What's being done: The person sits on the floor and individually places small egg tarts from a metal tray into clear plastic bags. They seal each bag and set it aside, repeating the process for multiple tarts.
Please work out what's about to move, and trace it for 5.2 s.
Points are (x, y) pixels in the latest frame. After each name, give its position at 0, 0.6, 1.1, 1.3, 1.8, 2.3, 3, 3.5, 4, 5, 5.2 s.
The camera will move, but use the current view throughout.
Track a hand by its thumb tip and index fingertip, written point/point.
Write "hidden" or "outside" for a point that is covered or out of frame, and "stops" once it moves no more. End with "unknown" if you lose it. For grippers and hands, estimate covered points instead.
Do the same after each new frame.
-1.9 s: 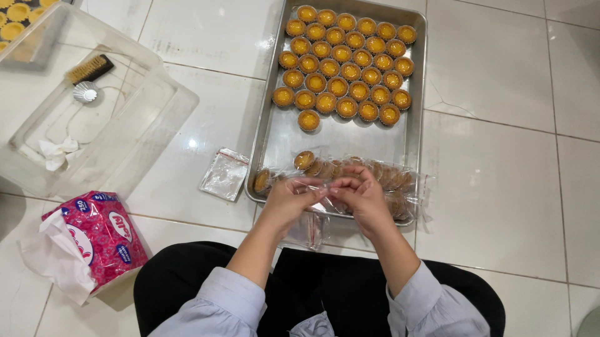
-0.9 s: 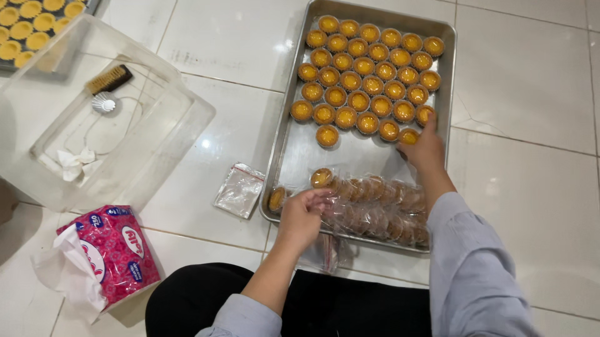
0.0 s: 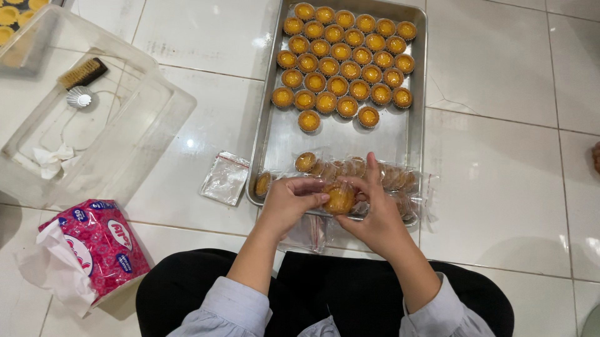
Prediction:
small egg tart: (339, 199) (337, 199) (326, 175) (298, 146) (286, 160) (290, 162) stops
small egg tart: (368, 117) (368, 117) (368, 117) (368, 117) (368, 117) (368, 117) (368, 117) (368, 117) (368, 117) (335, 199) (339, 192)
clear plastic bag: (337, 192) (342, 192) (333, 174) (306, 147) (290, 160) (294, 162) stops
clear plastic bag: hidden hidden hidden hidden hidden hidden (297, 232) (326, 197) (317, 174) (331, 184) (337, 187)
left hand: (329, 199)/(325, 181) (337, 197)/(333, 174) (285, 160)/(293, 154) (257, 154)/(264, 149) (254, 153)/(261, 149) (255, 155)/(263, 150) (264, 151)/(268, 152) (321, 196)/(320, 187) (311, 172)/(308, 166) (324, 182)/(322, 173) (327, 182)/(323, 174)
right hand: (339, 219)/(373, 152) (360, 187)/(360, 179) (360, 164)/(357, 167) (322, 136)/(322, 137) (280, 149)/(277, 138) (295, 166)/(294, 154) (315, 237)/(315, 231) (330, 200)/(343, 169) (361, 131)/(382, 106) (332, 222)/(377, 153) (338, 214)/(382, 149)

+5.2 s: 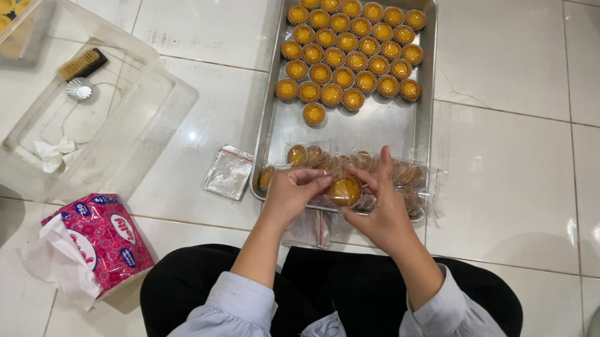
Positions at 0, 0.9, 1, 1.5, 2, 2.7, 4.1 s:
small egg tart: (345, 190) (338, 187) (339, 188) (345, 175) (282, 154) stops
clear plastic bag: (343, 185) (344, 185) (346, 186) (351, 174) (286, 155) (283, 150) (283, 150)
clear plastic bag: hidden hidden hidden hidden hidden (298, 226) (312, 158)
left hand: (332, 180)/(328, 171) (328, 170)/(334, 166) (334, 169)/(342, 169) (289, 149)/(303, 152) (238, 145)/(248, 140) (249, 150)/(258, 143) (304, 169)/(307, 156)
right hand: (343, 213)/(391, 146) (369, 178)/(365, 176) (375, 174)/(368, 174) (380, 163)/(372, 166) (301, 141)/(300, 146) (322, 232)/(323, 232) (345, 112)/(371, 84)

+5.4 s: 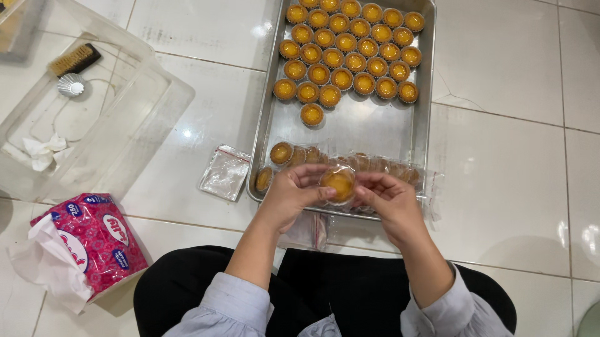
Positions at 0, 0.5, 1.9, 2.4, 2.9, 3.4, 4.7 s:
small egg tart: (337, 184) (329, 179) hidden (272, 152) stops
small egg tart: (311, 114) (311, 114) (311, 114) (311, 114) (311, 114) (337, 132) (347, 185)
clear plastic bag: (341, 181) (335, 178) (273, 149) stops
clear plastic bag: hidden hidden (298, 229) (326, 187) (311, 173) (311, 160) (339, 181)
left hand: (339, 194)/(331, 166) (326, 179)/(304, 147) (270, 147)/(262, 142) (318, 190)/(324, 182) (299, 173)/(300, 166) (298, 160)/(297, 158) (328, 177)/(328, 172)
right hand: (356, 191)/(359, 174) (363, 169)/(359, 170) (326, 214)/(327, 210) (342, 191)/(350, 169) (320, 124)/(326, 107) (320, 145)/(335, 99) (345, 209)/(373, 145)

